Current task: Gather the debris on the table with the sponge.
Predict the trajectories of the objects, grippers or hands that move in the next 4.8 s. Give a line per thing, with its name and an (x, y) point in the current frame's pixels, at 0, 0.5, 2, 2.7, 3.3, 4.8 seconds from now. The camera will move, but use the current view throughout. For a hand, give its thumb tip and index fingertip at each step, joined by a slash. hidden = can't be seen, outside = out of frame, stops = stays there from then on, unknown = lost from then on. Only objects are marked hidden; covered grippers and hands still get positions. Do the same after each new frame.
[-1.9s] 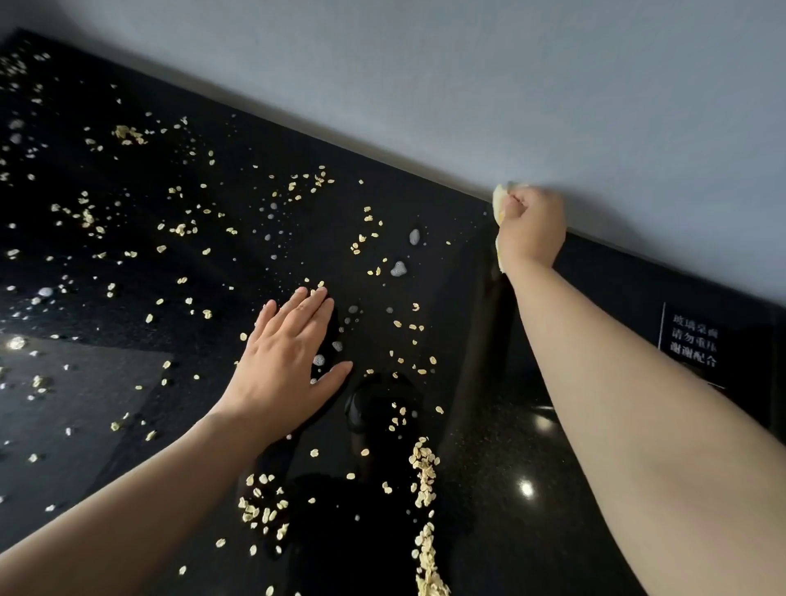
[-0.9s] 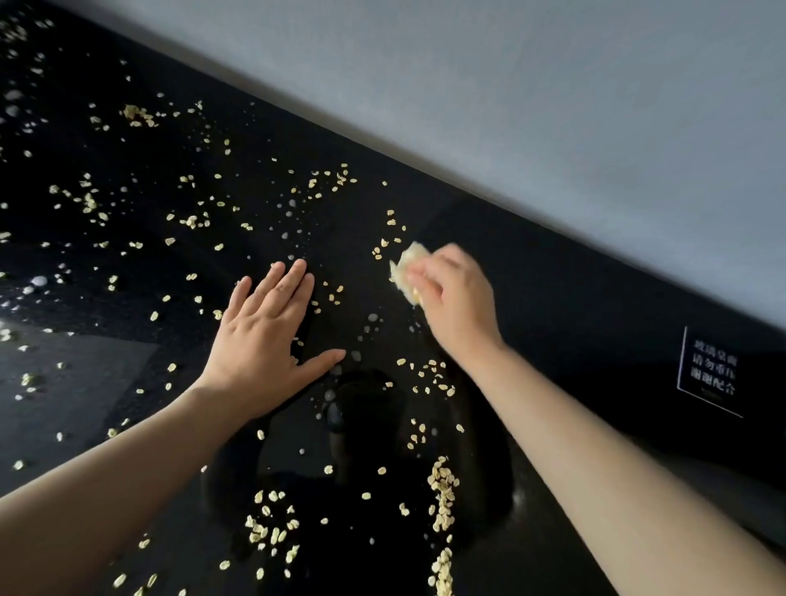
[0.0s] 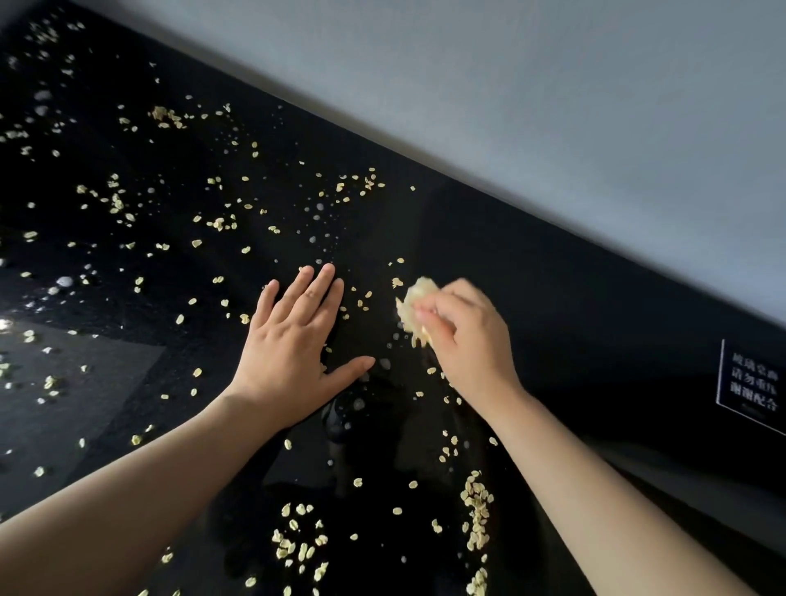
pale yellow sponge cloth: (416, 307) (487, 281) (426, 461) (410, 525) outside outside
oat flakes: (475, 498) (475, 509) outside (400, 594) (394, 587) outside
left hand: (372, 355)/(336, 285) (370, 357)/(335, 283) (339, 490)/(325, 404) outside/(313, 528) outside outside/(95, 579)
right hand: (422, 309)/(421, 316) (492, 273)/(484, 275) (437, 467)/(428, 461) (421, 535)/(416, 539) (433, 591)/(430, 576) outside

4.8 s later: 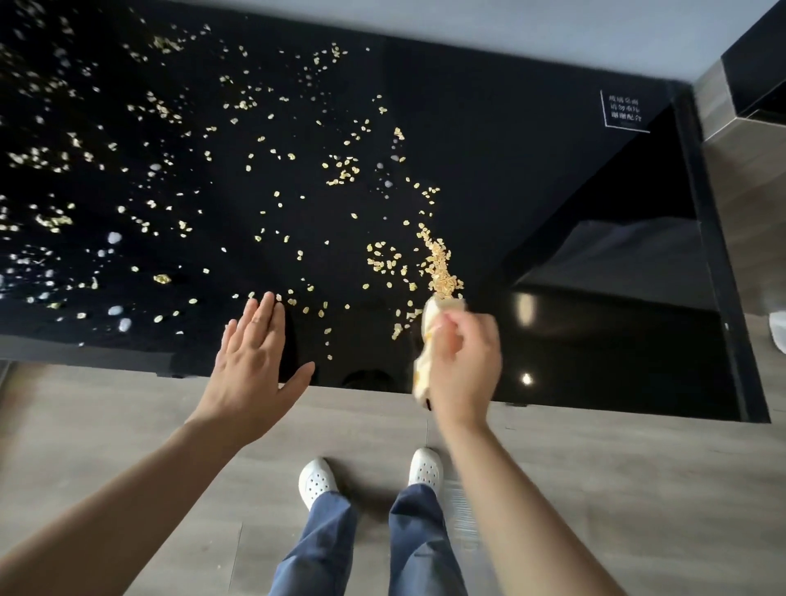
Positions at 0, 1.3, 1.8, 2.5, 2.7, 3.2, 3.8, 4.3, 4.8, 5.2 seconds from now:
pale yellow sponge cloth: (429, 342) (403, 286) (385, 247) (380, 216) (430, 176) (382, 196) (349, 167) (374, 100) (396, 78) (332, 117)
oat flakes: (438, 268) (370, 284) (369, 289) (367, 289) (367, 290) (367, 290) (362, 280) (360, 270) (358, 254) (339, 176)
left hand: (312, 355)/(277, 300) (291, 291)/(275, 269) (316, 255)/(292, 211) (309, 230)/(289, 221) (298, 203)/(284, 194) (273, 187)/(260, 163) (267, 185)/(262, 172) (264, 142)/(256, 139) (271, 139)/(250, 123) (272, 144)/(252, 128)
right hand: (446, 324)/(442, 314) (414, 261)/(407, 257) (383, 240)/(384, 248) (384, 203)/(378, 205) (442, 155)/(434, 151) (388, 175)/(387, 173) (354, 158)/(350, 160) (375, 107)/(378, 110) (395, 54)/(397, 56) (334, 121)/(334, 123)

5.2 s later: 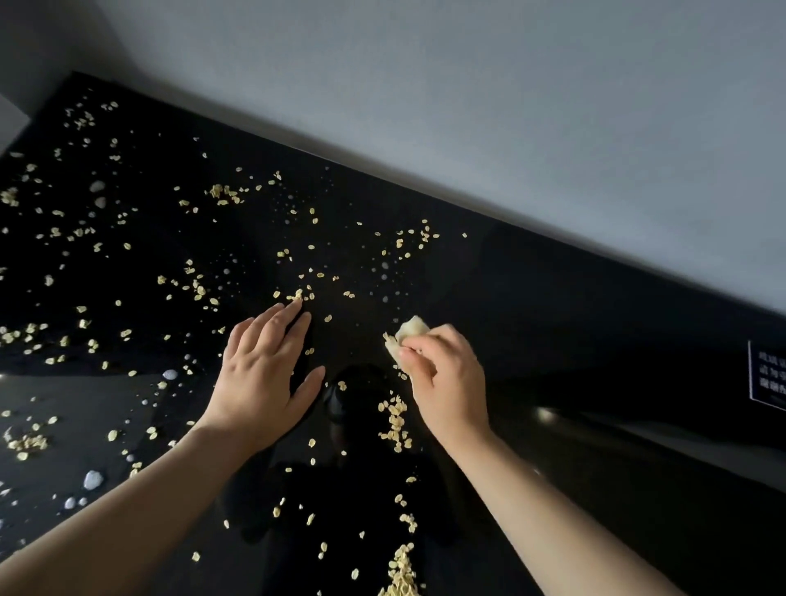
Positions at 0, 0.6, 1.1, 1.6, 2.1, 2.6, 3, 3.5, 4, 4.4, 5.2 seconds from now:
pale yellow sponge cloth: (404, 340) (425, 255) (458, 226) (376, 319) (383, 211) (382, 236) (319, 255) (398, 257) (376, 193) (277, 267) (239, 260)
oat flakes: (395, 424) (396, 421) (395, 422) (395, 420) (392, 415) (392, 415) (392, 413) (394, 411) (394, 411) (317, 332) (263, 320)
left hand: (321, 369)/(302, 323) (327, 369)/(302, 323) (326, 368)/(303, 321) (325, 368)/(304, 321) (323, 367)/(303, 321) (283, 336)/(268, 296) (270, 340)/(247, 291) (275, 344)/(249, 289) (273, 344)/(249, 289) (215, 302)/(217, 267) (178, 286)/(176, 247)
right hand: (405, 348)/(405, 348) (423, 247)/(425, 252) (468, 199)/(465, 201) (374, 317)/(378, 321) (385, 192)/(383, 195) (380, 214)/(376, 217) (321, 257)/(321, 259) (400, 241)/(396, 241) (380, 160)/(374, 166) (268, 257)/(268, 258) (236, 251)/(236, 253)

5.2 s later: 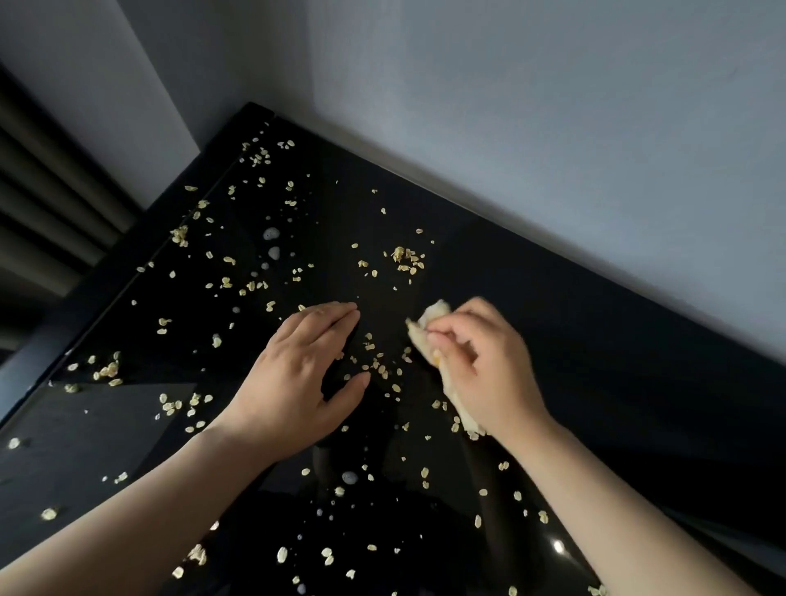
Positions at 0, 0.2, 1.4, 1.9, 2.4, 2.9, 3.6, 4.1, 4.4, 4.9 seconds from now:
pale yellow sponge cloth: (434, 344) (479, 254) (373, 326) (355, 244) (398, 188) (326, 281) (260, 282) (252, 238) (297, 224) (285, 162)
oat flakes: (462, 424) (480, 425) (376, 375) (374, 370) (377, 385) (369, 383) (305, 368) (312, 361) (302, 358) (320, 362)
left hand: (370, 371)/(355, 316) (369, 381)/(354, 318) (296, 367)/(273, 298) (250, 362)/(231, 282) (255, 361)/(230, 282) (246, 350)/(229, 279) (147, 338)/(157, 290) (142, 345)/(145, 294) (122, 350)/(131, 307) (121, 342)/(126, 293)
right hand: (433, 334)/(429, 335) (485, 217)/(477, 219) (372, 321)/(368, 320) (355, 232)/(355, 236) (400, 155)/(389, 156) (324, 265)/(322, 268) (261, 278)/(254, 279) (240, 222)/(246, 226) (291, 188)/(283, 185) (274, 132)/(274, 135)

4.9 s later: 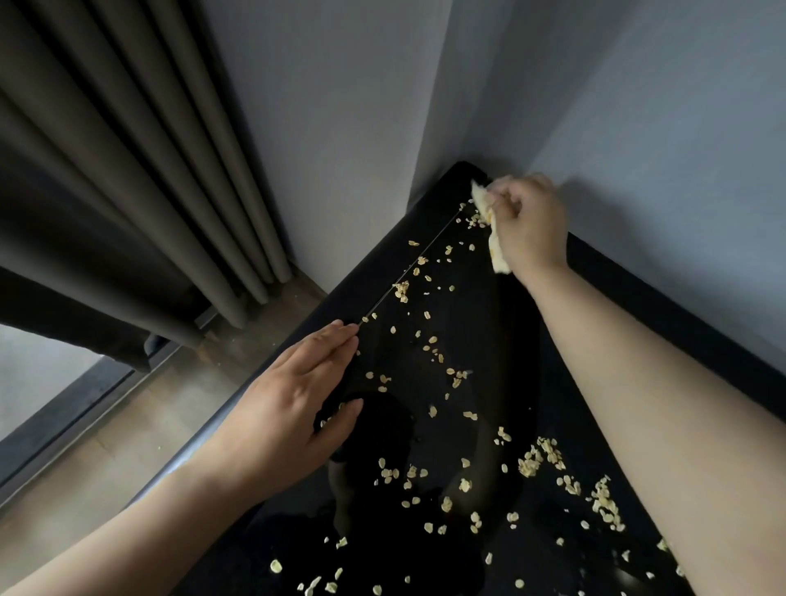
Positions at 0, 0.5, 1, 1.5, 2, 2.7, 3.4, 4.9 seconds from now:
pale yellow sponge cloth: (491, 225) (497, 219) (444, 274) (437, 216) (438, 360) (382, 413) (385, 346) (233, 477)
oat flakes: (540, 458) (541, 457) (539, 456) (536, 457) (456, 416) (417, 454) (441, 448) (544, 412)
left hand: (362, 399)/(355, 342) (351, 395)/(343, 338) (356, 390)/(343, 339) (354, 389)/(341, 338) (312, 404)/(303, 352) (294, 423)/(287, 353) (290, 428)/(284, 348) (164, 483)/(192, 437)
right hand: (492, 196)/(486, 197) (498, 181)/(490, 179) (442, 282)/(446, 285) (432, 192)/(431, 192) (424, 348)/(416, 349) (374, 407)/(372, 417) (373, 334)/(379, 341) (246, 416)/(243, 406)

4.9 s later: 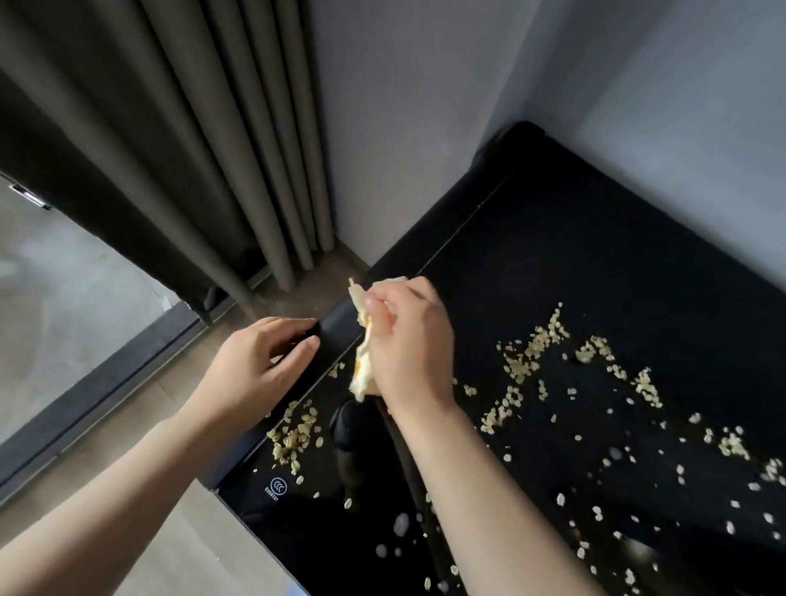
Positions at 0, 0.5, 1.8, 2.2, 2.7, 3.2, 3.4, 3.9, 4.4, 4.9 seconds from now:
pale yellow sponge cloth: (364, 342) (467, 366) (405, 464) (260, 412) (310, 467) (366, 396) (370, 411) (254, 409) (312, 450) (346, 405)
oat flakes: (528, 360) (528, 360) (528, 360) (528, 360) (528, 360) (476, 417) stops
left hand: (317, 340)/(321, 322) (300, 349)/(308, 334) (218, 399)/(234, 388) (202, 414)/(220, 406) (220, 422)/(240, 408) (214, 422)/(238, 411) (215, 422)/(237, 412) (175, 420)/(190, 411) (220, 403)/(242, 385) (237, 406)/(257, 385)
right hand: (376, 295)/(369, 291) (488, 323)/(477, 316) (433, 440)/(435, 429) (273, 381)/(278, 378) (337, 434)/(338, 423) (391, 377)/(387, 370) (395, 388)/(394, 379) (269, 382)/(267, 383) (331, 421)/(332, 411) (371, 370)/(369, 365)

